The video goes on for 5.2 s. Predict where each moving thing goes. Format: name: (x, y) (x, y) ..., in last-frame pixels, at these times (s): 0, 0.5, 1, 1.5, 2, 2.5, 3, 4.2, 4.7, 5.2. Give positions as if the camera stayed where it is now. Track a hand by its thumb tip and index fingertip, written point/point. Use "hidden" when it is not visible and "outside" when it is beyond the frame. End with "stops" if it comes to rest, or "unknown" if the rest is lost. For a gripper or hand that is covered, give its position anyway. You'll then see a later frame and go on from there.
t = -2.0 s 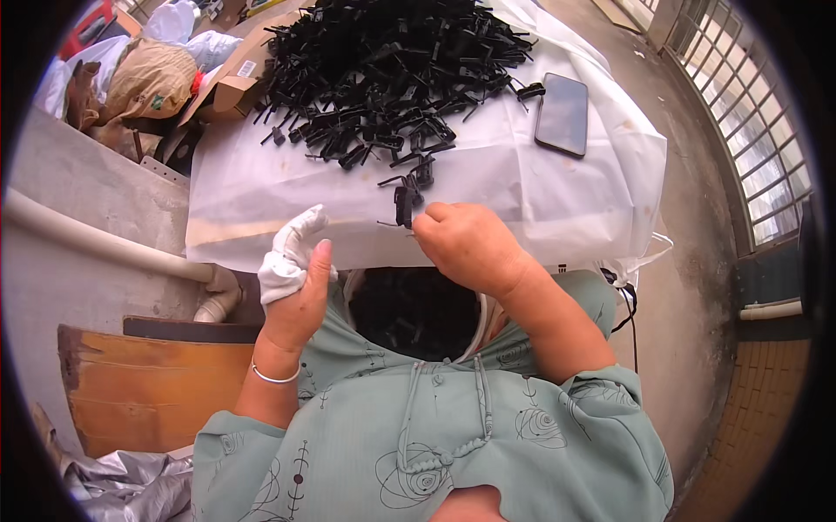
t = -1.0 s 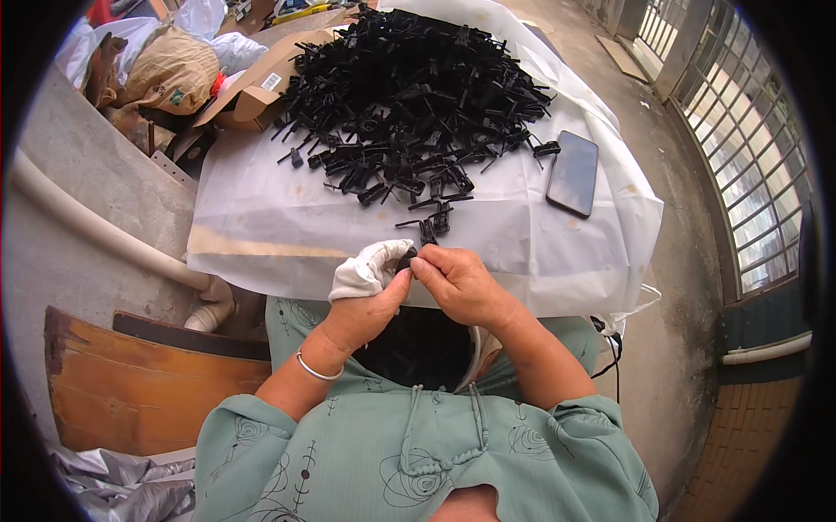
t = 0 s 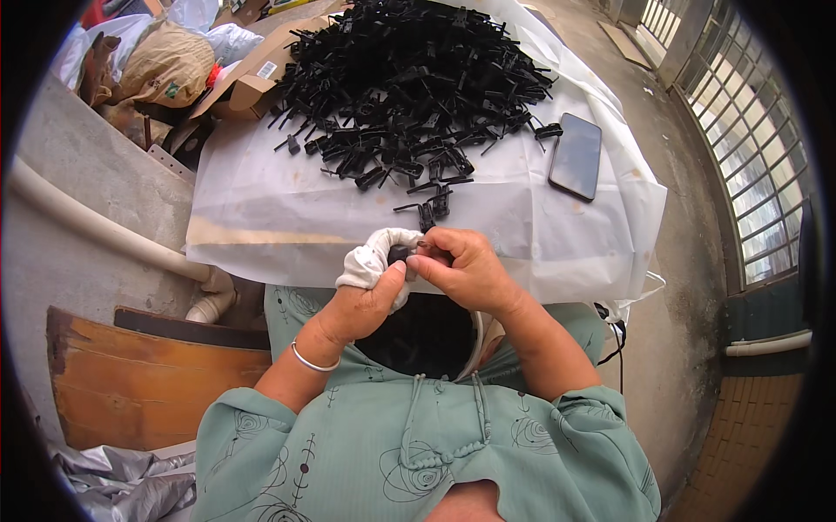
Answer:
black plastic clip: (426, 217) (426, 217) (425, 216) (404, 249) (419, 245) (404, 250) (401, 256) (393, 262) (386, 263) hidden
left hand: (402, 267)/(414, 242) (400, 271)/(407, 252) (391, 253)/(400, 229) (405, 251)/(410, 238) (421, 263)/(416, 241) (405, 260)/(403, 238) (405, 265)/(405, 244) (400, 269)/(409, 243) (393, 275)/(397, 250) (401, 255)/(414, 235)
right hand: (411, 262)/(419, 260) (404, 266)/(412, 280) (424, 235)/(444, 227) (412, 272)/(417, 251) (413, 243)/(424, 250) (427, 242)/(431, 245) (408, 255)/(417, 272) (408, 267)/(421, 269) (400, 265)/(404, 275) (448, 226)/(468, 220)

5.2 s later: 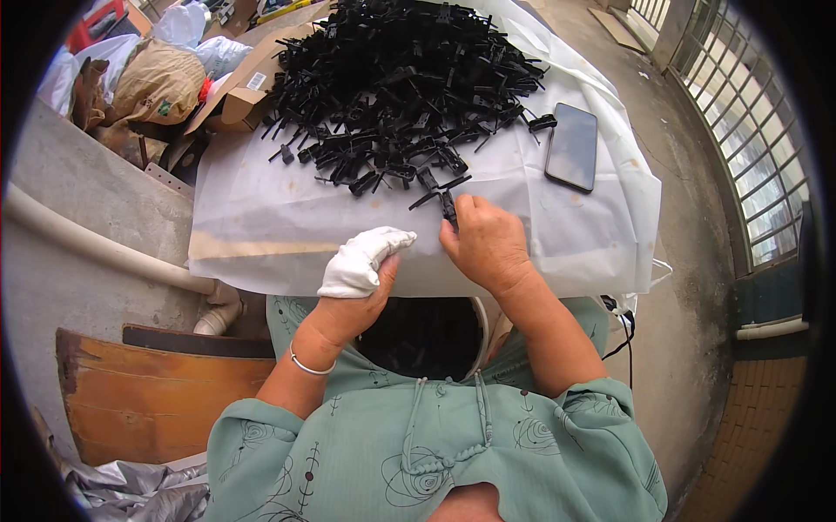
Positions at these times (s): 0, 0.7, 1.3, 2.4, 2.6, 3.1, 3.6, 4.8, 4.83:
small trimming knife: hidden (436, 242) hidden (408, 249) (416, 261) (424, 249) (433, 236) hidden hidden
black plastic clip: (448, 209) (414, 254) (408, 248) (392, 249) (371, 239) (391, 253) (402, 278) hidden hidden
black plastic clip: (427, 180) (427, 180) (427, 180) (427, 180) (427, 180) (427, 180) (427, 180) (411, 245) (411, 246)
left hand: (398, 259)/(410, 238) (414, 263)/(421, 246) (409, 262)/(409, 239) (400, 258)/(394, 228) (383, 248)/(382, 219) (398, 266)/(409, 245) (400, 277)/(406, 257) (413, 262)/(415, 237) (412, 261)/(413, 236)
right hand: (445, 226)/(464, 218) (415, 263)/(426, 255) (419, 254)/(426, 263) (411, 251)/(413, 258) (415, 265)/(418, 257) (409, 261)/(420, 270) (424, 234)/(434, 233) (414, 248)/(428, 258) (413, 250)/(426, 260)

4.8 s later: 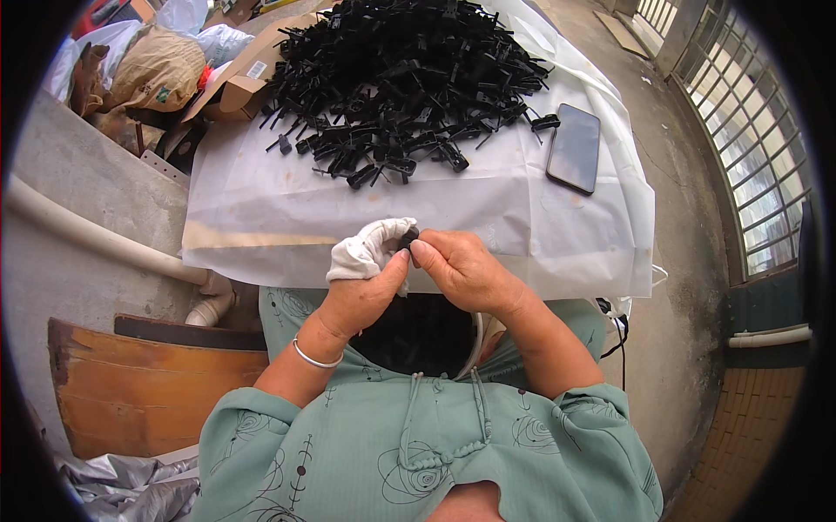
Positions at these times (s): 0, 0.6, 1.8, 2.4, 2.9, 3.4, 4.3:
small trimming knife: hidden (418, 256) hidden (431, 232) (433, 230) (442, 232) (434, 231)
black plastic clip: (408, 241) (385, 229) (391, 259) hidden hidden hidden hidden
black plastic clip: (362, 176) (362, 176) (362, 176) (366, 180) (409, 228) (421, 219) (411, 250)
left hand: (408, 257)/(410, 232) (389, 238)/(387, 212) (397, 268)/(400, 243) (365, 189)/(362, 171) (397, 219)/(401, 229) (413, 242)/(408, 203) (416, 264)/(422, 237)
right hand: (409, 246)/(422, 256) (417, 256)/(420, 255) (398, 256)/(409, 273) (422, 236)/(434, 239) (424, 234)/(430, 223) (426, 234)/(432, 248) (415, 237)/(433, 237)

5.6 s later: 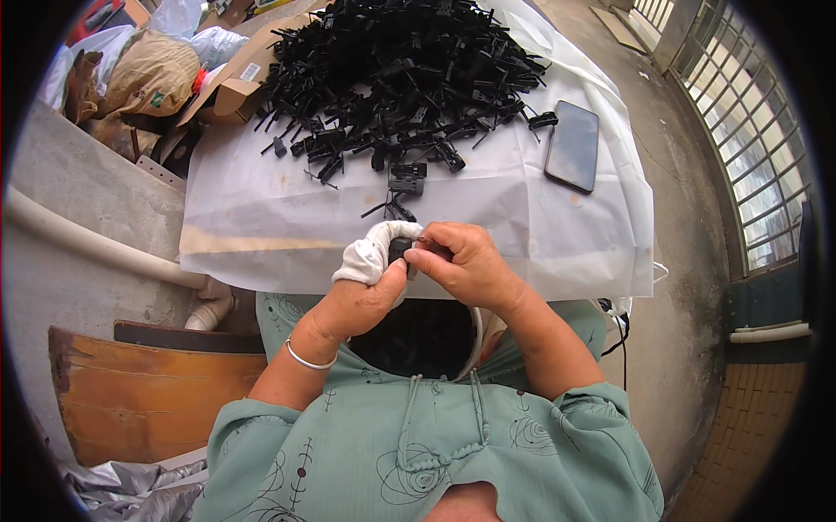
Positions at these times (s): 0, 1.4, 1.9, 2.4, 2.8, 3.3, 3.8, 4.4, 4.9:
small trimming knife: (431, 247) hidden (449, 244) (437, 230) (433, 232) hidden hidden (415, 254) (408, 256)
black plastic clip: (400, 213) (412, 226) (422, 268) (398, 242) (402, 235) (404, 240) (397, 242) (383, 235) (387, 245)
black plastic clip: (406, 187) (406, 187) (421, 215) hidden hidden hidden hidden (398, 229) (398, 229)
left hand: (405, 266)/(416, 236) (380, 261)/(384, 244) (403, 219)/(417, 202) (400, 246)/(407, 231) (402, 248)/(405, 225) (409, 252)/(408, 226) (405, 253)/(400, 222) (384, 240)/(392, 213) (394, 259)/(404, 236)
right hand: (411, 256)/(421, 254) (418, 235)/(430, 216) (441, 257)/(441, 255) (411, 266)/(416, 234) (416, 240)/(431, 243) (416, 240)/(421, 258) (406, 239)/(411, 254) (415, 259)/(418, 246) (411, 253)/(416, 258)

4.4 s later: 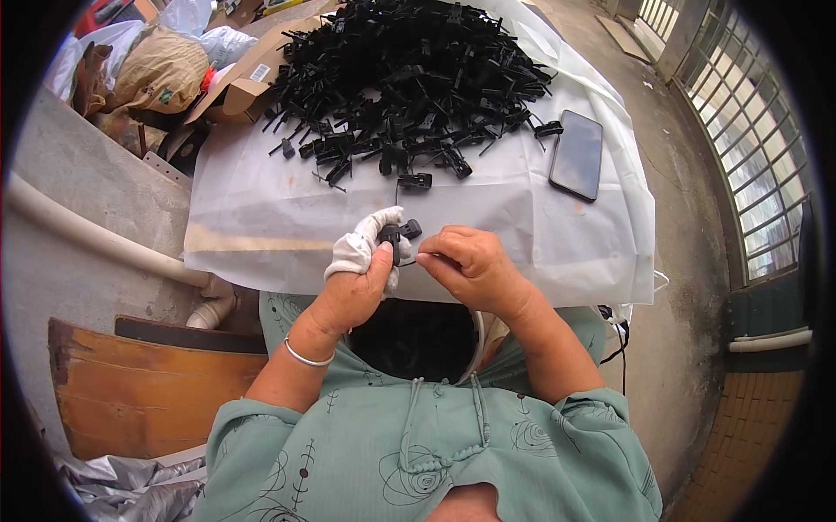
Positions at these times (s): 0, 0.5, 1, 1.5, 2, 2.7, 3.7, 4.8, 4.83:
small trimming knife: (421, 258) (414, 259) (433, 245) (441, 242) hidden hidden (433, 251) hidden hidden
black plastic clip: (409, 231) (409, 231) (409, 231) (419, 239) (406, 253) (406, 251) (404, 257) (420, 295) (420, 295)
left hand: (390, 244)/(398, 217) (400, 263)/(410, 240) (384, 279)/(384, 250) (414, 255)/(414, 228) (404, 234)/(409, 224) (407, 260)/(405, 236) (414, 271)/(423, 246) (411, 274)/(408, 246) (406, 259)/(406, 236)
right hand: (420, 264)/(423, 251) (417, 257)/(422, 262) (421, 254)/(435, 254) (421, 250)/(425, 224) (420, 269)/(413, 230) (413, 249)/(424, 265) (411, 256)/(423, 254) (424, 255)/(438, 274) (428, 247)/(441, 266)

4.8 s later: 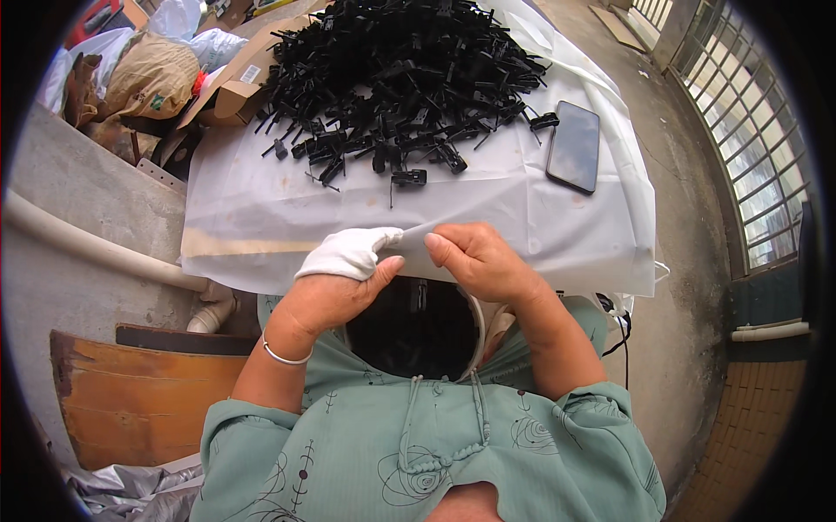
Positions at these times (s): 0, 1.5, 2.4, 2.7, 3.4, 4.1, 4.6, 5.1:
small trimming knife: hidden hidden (421, 248) (438, 239) (437, 221) (437, 204) (437, 234) (446, 229)
black plastic clip: (409, 177) (414, 238) (384, 218) (404, 244) (399, 267) hidden hidden hidden
black plastic clip: hidden hidden hidden hidden hidden (416, 196) (415, 219) (422, 236)
left hand: (401, 258)/(400, 233) (419, 247)/(419, 223) (387, 227)/(385, 206) (400, 250)/(414, 227) (399, 275)/(397, 252) (417, 205)/(420, 174) (414, 226)/(410, 211) (420, 248)/(422, 231)
right hand: (423, 245)/(436, 263) (422, 230)/(432, 245) (424, 245)/(424, 241) (418, 242)/(425, 240) (407, 260)/(417, 272) (438, 213)/(440, 195) (423, 243)/(431, 232) (423, 231)/(439, 236)

